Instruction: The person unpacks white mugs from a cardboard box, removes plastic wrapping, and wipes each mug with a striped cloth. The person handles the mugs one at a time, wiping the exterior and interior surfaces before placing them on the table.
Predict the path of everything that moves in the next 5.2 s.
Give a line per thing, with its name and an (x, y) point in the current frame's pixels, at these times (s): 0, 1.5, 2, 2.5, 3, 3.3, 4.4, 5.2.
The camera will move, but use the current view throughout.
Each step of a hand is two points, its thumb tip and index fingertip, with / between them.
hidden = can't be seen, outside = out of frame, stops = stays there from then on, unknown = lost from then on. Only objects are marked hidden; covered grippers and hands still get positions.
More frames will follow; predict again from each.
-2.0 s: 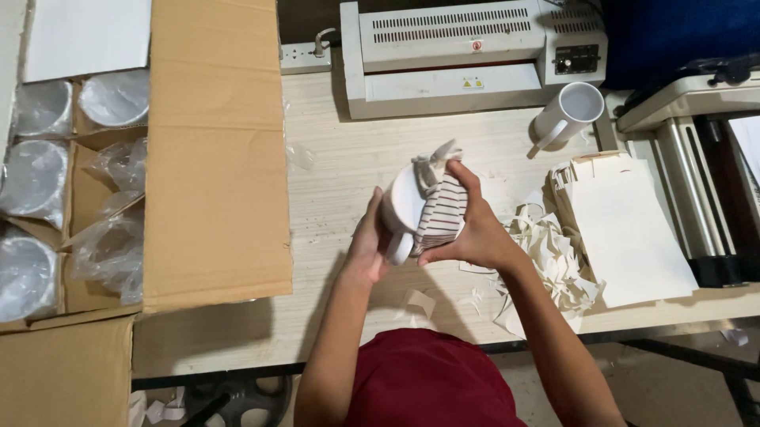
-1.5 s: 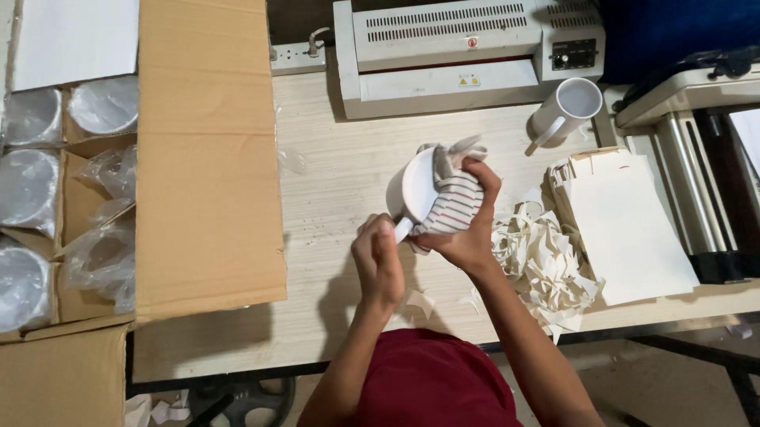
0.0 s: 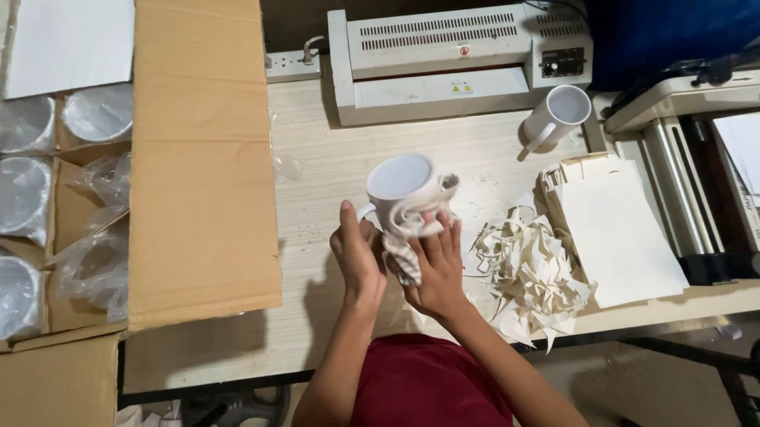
white ceramic mug: (404, 196) (399, 202) (388, 207) (376, 205) (376, 200) (382, 206) (380, 219) (403, 219)
striped cloth: (416, 228) (438, 207) (417, 194) (421, 214) (431, 186) (410, 212) (396, 222) (438, 233)
left hand: (342, 202)/(353, 245) (366, 190)/(394, 189) (345, 189)/(400, 196) (341, 197)/(371, 187) (329, 191)/(373, 187) (342, 197)/(394, 193) (344, 207)/(374, 206) (377, 209)/(379, 194)
right hand: (403, 267)/(407, 230) (402, 250)/(440, 183) (431, 216)/(419, 185) (431, 202)/(434, 196) (443, 200)/(441, 184) (420, 215)/(415, 201) (410, 226)/(411, 228) (431, 222)/(429, 216)

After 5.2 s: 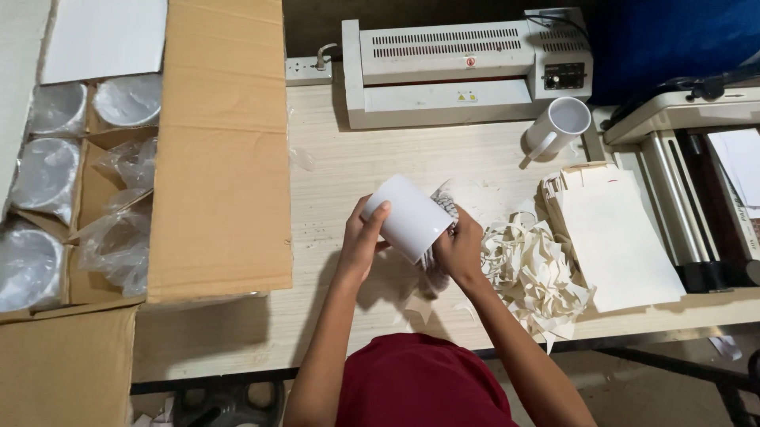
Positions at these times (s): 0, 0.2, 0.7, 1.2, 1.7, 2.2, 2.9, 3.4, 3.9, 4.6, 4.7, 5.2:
white ceramic mug: (407, 217) (404, 221) (398, 211) (390, 200) (376, 194) (381, 191) (372, 194) (383, 178) (407, 201) (418, 217) (422, 219) (431, 227)
striped cloth: (441, 231) (440, 210) (429, 263) (422, 241) (426, 221) (403, 254) (383, 254) (397, 264) (374, 201) (398, 236) (399, 235) (405, 255)
left hand: (382, 205)/(383, 193) (379, 204)/(382, 197) (372, 201)/(369, 186) (365, 193)/(374, 181) (332, 184)/(372, 176) (351, 186)/(378, 178) (345, 187)/(373, 183) (376, 246)/(405, 263) (363, 203)/(358, 176) (371, 216)/(387, 186) (378, 229)/(387, 208) (388, 261)/(397, 268)
right hand: (434, 221)/(432, 215) (438, 226)/(440, 214) (426, 219)/(432, 219) (429, 216)/(425, 214) (448, 210)/(434, 226) (344, 232)/(372, 235) (338, 211)/(340, 205) (421, 172)/(396, 176) (438, 207)/(424, 202) (430, 210)/(422, 204) (432, 209)/(423, 207) (404, 231)/(424, 243)

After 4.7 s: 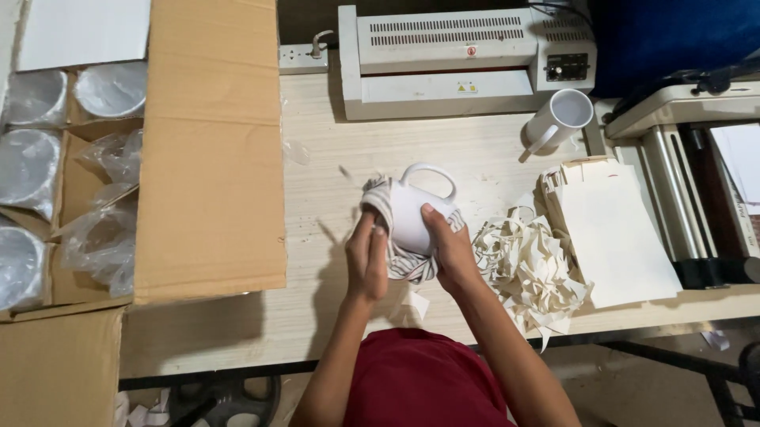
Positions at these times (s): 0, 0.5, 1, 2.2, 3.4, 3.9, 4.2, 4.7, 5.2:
striped cloth: (394, 234) (401, 252) (395, 249) (432, 246) (414, 223) (429, 236) (415, 225) (417, 239) (405, 239)
left hand: (373, 228)/(383, 206) (384, 258)/(393, 265) (377, 255)/(381, 248) (389, 231)/(386, 219) (402, 202)/(396, 206) (393, 227)/(369, 205) (403, 219)/(400, 195) (381, 228)/(376, 219) (379, 238)/(379, 237)
right hand: (429, 208)/(419, 205) (400, 228)/(420, 240) (393, 232)/(421, 236) (487, 231)/(462, 231) (449, 212)/(435, 205) (474, 231)/(455, 225) (453, 221)/(435, 218) (459, 225)/(438, 241) (444, 222)/(436, 213)

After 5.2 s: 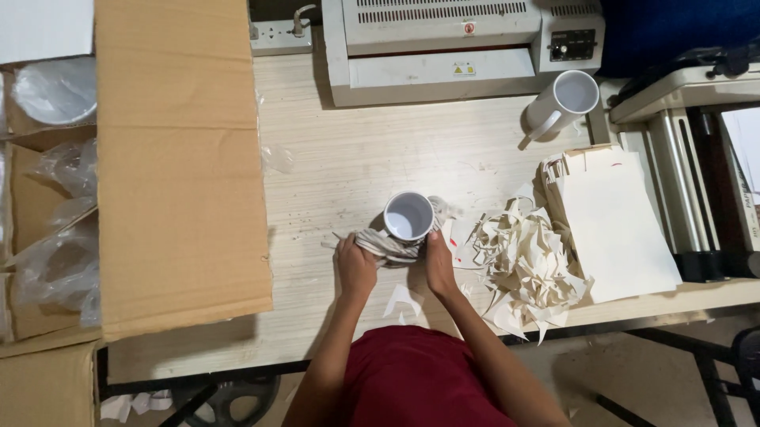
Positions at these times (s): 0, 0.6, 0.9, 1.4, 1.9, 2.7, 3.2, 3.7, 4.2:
striped cloth: (394, 246) (401, 236) (403, 245) (419, 239) (406, 219) (407, 214) (390, 236) (391, 262) (395, 275)
left hand: (368, 244)/(368, 242) (386, 230)/(384, 218) (375, 229)/(379, 226) (373, 221)/(369, 203) (387, 196)/(399, 212) (390, 194)/(392, 197) (365, 215)/(369, 208) (401, 256)/(390, 243) (404, 265)/(401, 259)
right hand: (435, 231)/(428, 217) (430, 242)/(427, 219) (422, 254)/(424, 241) (463, 220)/(443, 218) (446, 192)/(417, 208) (433, 187)/(422, 211) (429, 216)/(400, 231) (415, 253)/(403, 239) (410, 261)/(386, 267)

